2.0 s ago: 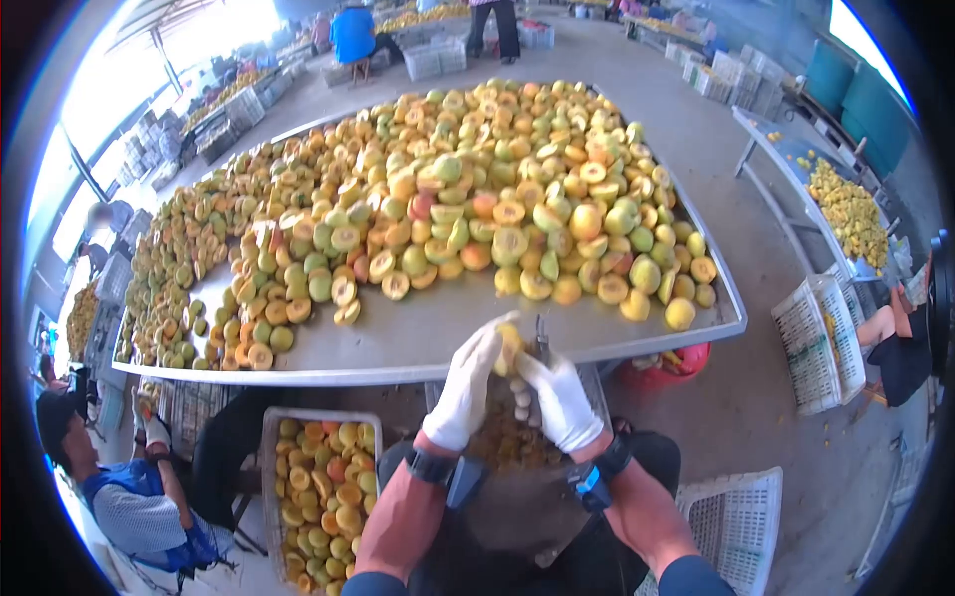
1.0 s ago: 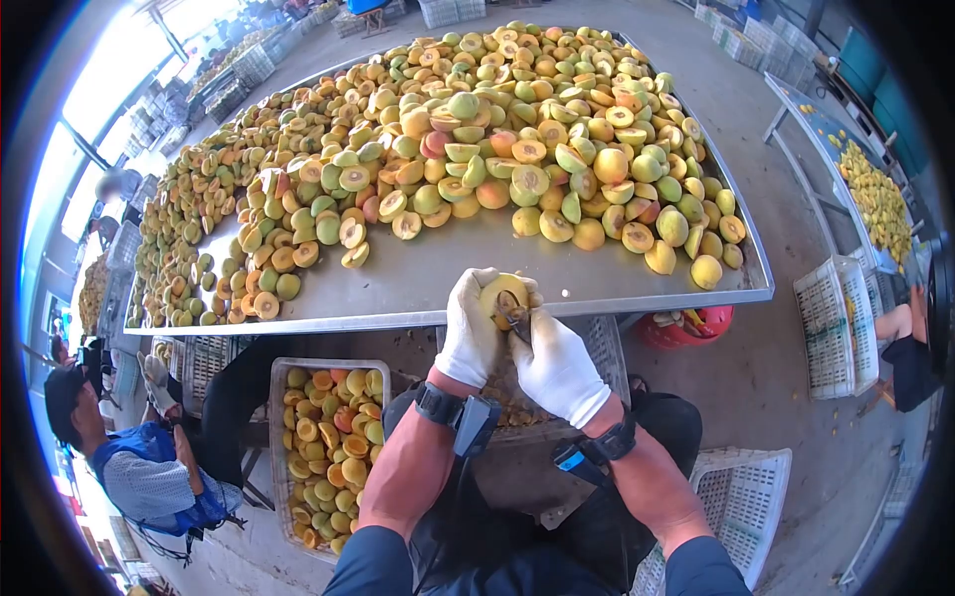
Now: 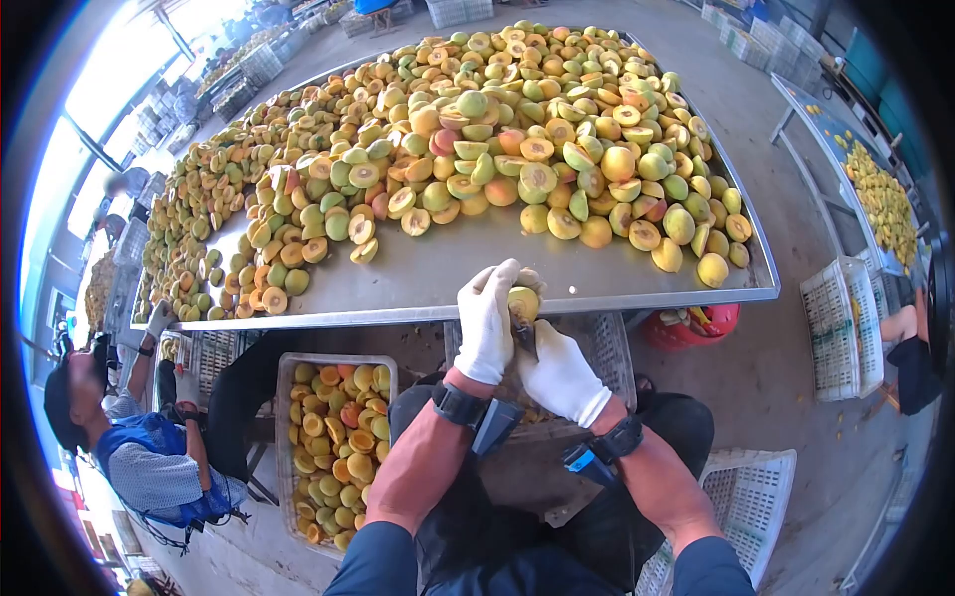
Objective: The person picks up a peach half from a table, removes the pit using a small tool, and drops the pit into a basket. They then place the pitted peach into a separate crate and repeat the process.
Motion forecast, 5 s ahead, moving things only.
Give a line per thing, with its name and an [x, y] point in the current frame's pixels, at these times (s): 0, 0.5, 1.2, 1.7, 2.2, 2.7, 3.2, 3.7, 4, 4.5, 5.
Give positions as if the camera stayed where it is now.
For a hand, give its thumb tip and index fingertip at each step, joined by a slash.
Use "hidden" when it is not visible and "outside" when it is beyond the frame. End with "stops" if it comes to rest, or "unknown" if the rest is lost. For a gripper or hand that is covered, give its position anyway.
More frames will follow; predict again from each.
small metal pitting tool: [525, 337] [515, 346] [520, 352] [545, 361] [550, 391] [555, 398] [560, 406] [538, 405] [530, 393] [547, 381] [540, 389]
yellow peach half: [522, 304] [513, 316] [523, 325] [488, 307] [280, 514] hidden hidden hidden hidden hidden hidden
yellow-green peach half: [537, 177] [537, 177] [537, 177] [537, 177] [537, 177] [537, 177] [537, 177] [537, 177] [537, 177] [544, 184] [516, 248]
left hand: [516, 271]/[532, 281] [492, 263]/[522, 286] [533, 288]/[540, 302] [475, 275]/[505, 273] [268, 508]/[271, 499] [366, 538]/[355, 541] [378, 524]/[359, 507] [329, 436]/[321, 422] [492, 218]/[480, 216] [549, 196]/[541, 176] [528, 251]/[508, 261]
right hand: [515, 351]/[525, 338] [505, 373]/[505, 364] [525, 385]/[525, 384] [546, 380]/[551, 374] [554, 415]/[549, 381] [571, 428]/[565, 405] [562, 425]/[558, 406] [550, 424]/[551, 415] [547, 411]/[545, 405] [559, 391]/[562, 387] [562, 402]/[542, 392]

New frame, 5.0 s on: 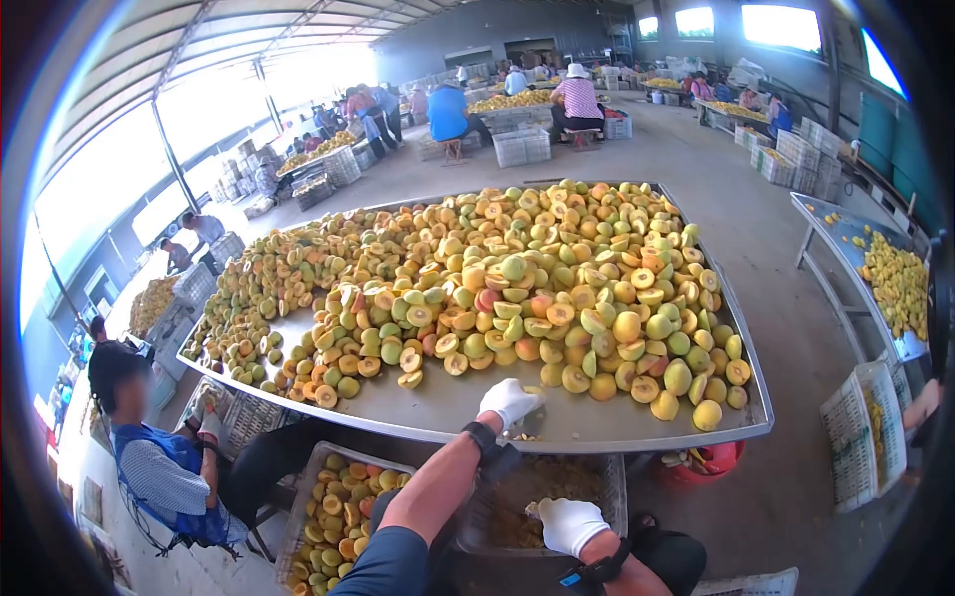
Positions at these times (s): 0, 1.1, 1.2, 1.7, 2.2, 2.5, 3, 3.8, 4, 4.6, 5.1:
small metal pitting tool: [533, 510] [544, 456] [540, 457] [537, 455] [538, 454] [536, 456] [534, 468] [524, 470] [525, 465] [517, 470] [517, 473]
yellow-green peach half: [533, 396] [495, 419] [505, 424] [518, 432] [523, 433] [522, 438] [527, 444] [528, 449] [524, 446] [519, 447] [522, 457]
peach pit: hidden hidden [506, 422] [522, 433] [529, 435] [526, 439] hidden hidden hidden hidden hidden
left hand: [541, 399]/[525, 406] [484, 407]/[508, 409] [492, 406]/[518, 415] [496, 417]/[524, 409] [514, 414]/[541, 411] [508, 419]/[535, 417] [536, 443]/[543, 436] [524, 430]/[539, 424] [528, 420]/[547, 425] [523, 426]/[534, 440] [537, 434]/[546, 450]
right hand: [548, 521]/[535, 513] [542, 470]/[544, 453] [537, 468]/[539, 449] [537, 466]/[543, 460] [532, 465]/[542, 456] [531, 468]/[540, 457] [530, 478]/[533, 459] [514, 490]/[510, 478] [515, 490]/[516, 488] [504, 492]/[505, 491] [516, 497]/[510, 496]

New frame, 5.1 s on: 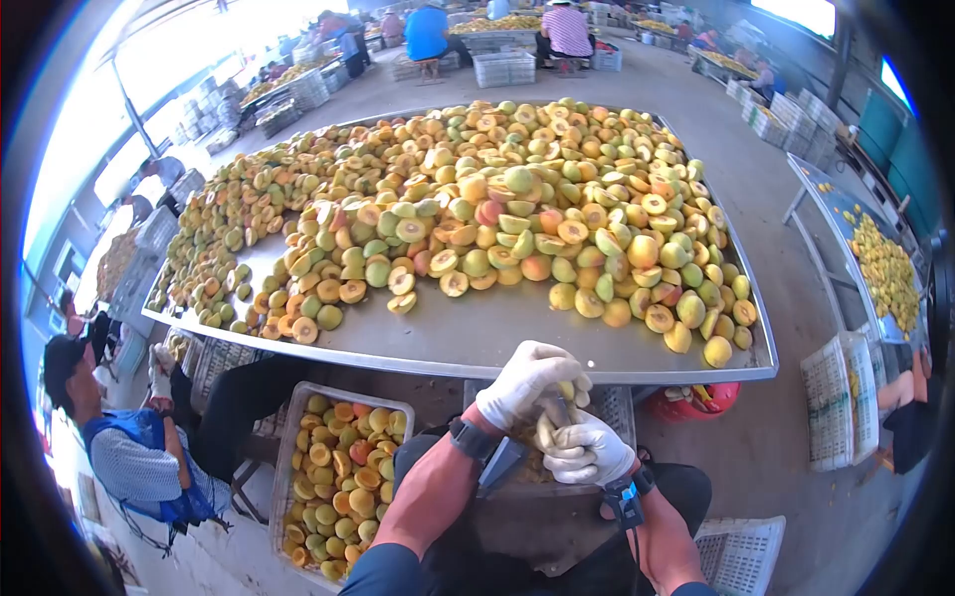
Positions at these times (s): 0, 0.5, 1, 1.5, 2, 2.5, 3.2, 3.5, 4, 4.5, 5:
small metal pitting tool: [555, 411] [548, 434] [540, 456] [528, 460] [519, 447] [537, 438] [554, 404] [558, 402] [554, 396] [543, 415] [538, 406]
yellow-green peach half: [560, 392] [538, 386] [339, 480] hidden hidden hidden hidden hidden hidden hidden hidden
yellow peach half: [401, 302] [401, 302] [401, 302] [401, 302] [401, 302] [408, 299] [479, 350] [529, 373] [540, 373] [537, 387] [539, 374]
peach pit: hidden hidden hidden hidden hidden hidden [478, 353] [536, 377] [545, 375] hidden hidden
left hand: [577, 365]/[584, 383] [548, 357]/[564, 367] [343, 469]/[347, 471] [293, 546]/[289, 542] [319, 404]/[318, 409] [424, 304]/[410, 307] [464, 314]/[499, 326] [516, 350]/[547, 353] [535, 347]/[565, 354] [543, 369]/[557, 379] [546, 337]/[554, 345]
right hand: [556, 440]/[548, 439] [556, 463]/[546, 470] [545, 477]/[545, 477] [531, 482]/[531, 482] [528, 466]/[537, 459] [552, 450]/[554, 447] [557, 419]/[559, 408] [556, 418]/[564, 405] [552, 414]/[562, 404] [541, 424]/[547, 411] [527, 421]/[531, 412]

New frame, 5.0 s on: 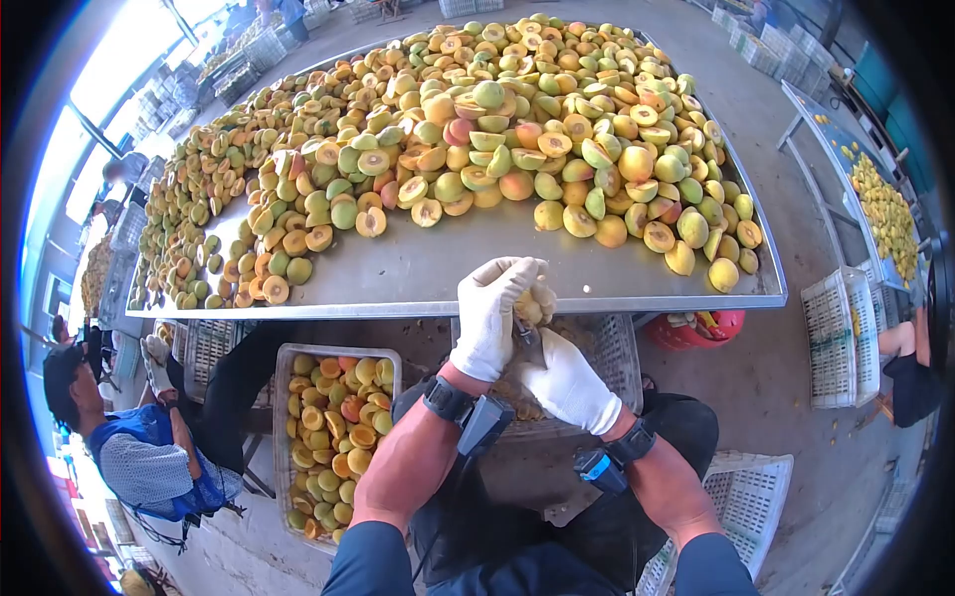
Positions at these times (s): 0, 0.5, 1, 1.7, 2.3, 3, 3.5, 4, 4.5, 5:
small metal pitting tool: [530, 343] [527, 348] [572, 340] [558, 395] [455, 484] [594, 397] [563, 411] [533, 402] [533, 391] [537, 400]
yellow peach half: [527, 307] [535, 319] [486, 298] [299, 480] [423, 494] [394, 493] [280, 470] hidden hidden hidden
left hand: [531, 262]/[542, 271] [541, 280]/[553, 291] [481, 267]/[504, 261] [285, 489]/[285, 453] [429, 509]/[431, 464] [378, 493]/[391, 454] [280, 464]/[274, 467] [293, 475]/[290, 477] [360, 236]/[346, 229] [384, 236]/[365, 228]
right hand: [519, 361]/[522, 350] [527, 388]/[522, 388] [568, 366]/[571, 352] [563, 414]/[563, 401] [442, 514]/[437, 483] [562, 405]/[562, 401] [566, 421]/[566, 420] [543, 412]/[547, 404] [539, 406]/[543, 401] [557, 404]/[558, 401]

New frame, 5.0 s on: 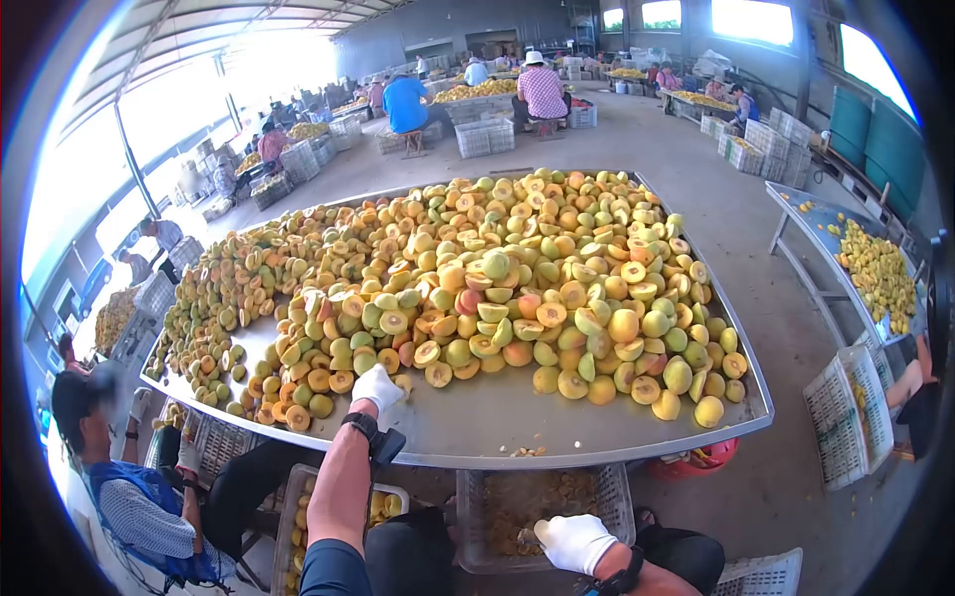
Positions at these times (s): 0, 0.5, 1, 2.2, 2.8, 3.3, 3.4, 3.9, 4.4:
small metal pitting tool: [530, 538] [536, 495] [541, 482] [527, 497] [517, 494] [519, 493] [520, 493] [526, 500] [527, 504]
yellow-orange peach half: [400, 384] [450, 440] [522, 463] [526, 472] [514, 465] [523, 473] [524, 473] [530, 480] [528, 480]
left hand: [400, 390]/[383, 379] [453, 436]/[465, 422] [506, 444]/[538, 450] [529, 442]/[535, 445] [507, 439]/[513, 421] [530, 450]/[543, 449] [533, 449]/[545, 449] [532, 456]/[545, 454] [531, 458]/[546, 454]
right hand: [547, 541]/[549, 538] [538, 512]/[542, 494] [540, 496]/[549, 487] [526, 510]/[531, 499] [513, 506]/[519, 494] [513, 524]/[513, 519] [512, 521]/[515, 515] [524, 532]/[523, 528] [526, 536]/[522, 534]

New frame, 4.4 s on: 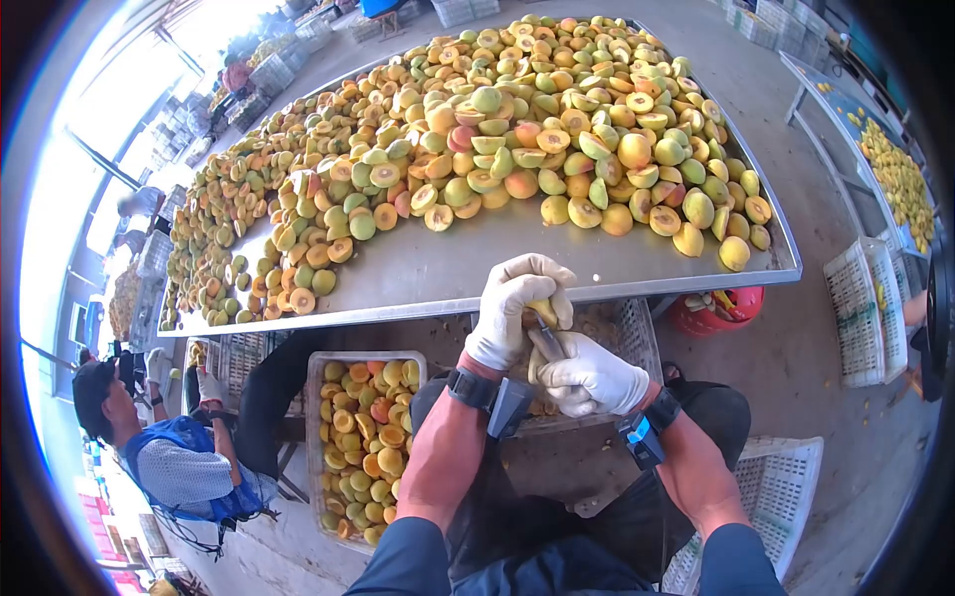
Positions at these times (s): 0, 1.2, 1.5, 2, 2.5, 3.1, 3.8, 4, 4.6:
small metal pitting tool: [543, 340] [570, 347] [571, 365] [564, 372] [530, 387] [559, 366] [555, 319] [536, 315] [541, 314]
yellow-orange peach half: [542, 310] [365, 404] [316, 461] hidden hidden hidden hidden hidden hidden
yellow peach half: [437, 218] [437, 218] [437, 218] [437, 218] [437, 218] [439, 221] [484, 293] [500, 286] [512, 291]
peach pit: hidden hidden hidden hidden hidden hidden [482, 293] [505, 288] [521, 289]
left hand: [543, 283]/[560, 278] [344, 382]/[368, 370] [309, 450]/[312, 454] [371, 476]/[362, 485] [336, 397]/[332, 404] [444, 223]/[434, 222] [451, 254]/[508, 277] [474, 266]/[513, 262] [490, 272]/[518, 247]
right hand: [545, 380]/[541, 378] [579, 364]/[572, 337] [579, 376]/[570, 353] [563, 385]/[557, 367] [551, 390]/[551, 385] [584, 375]/[583, 367] [560, 335]/[561, 306] [542, 335]/[544, 309] [547, 332]/[551, 314]

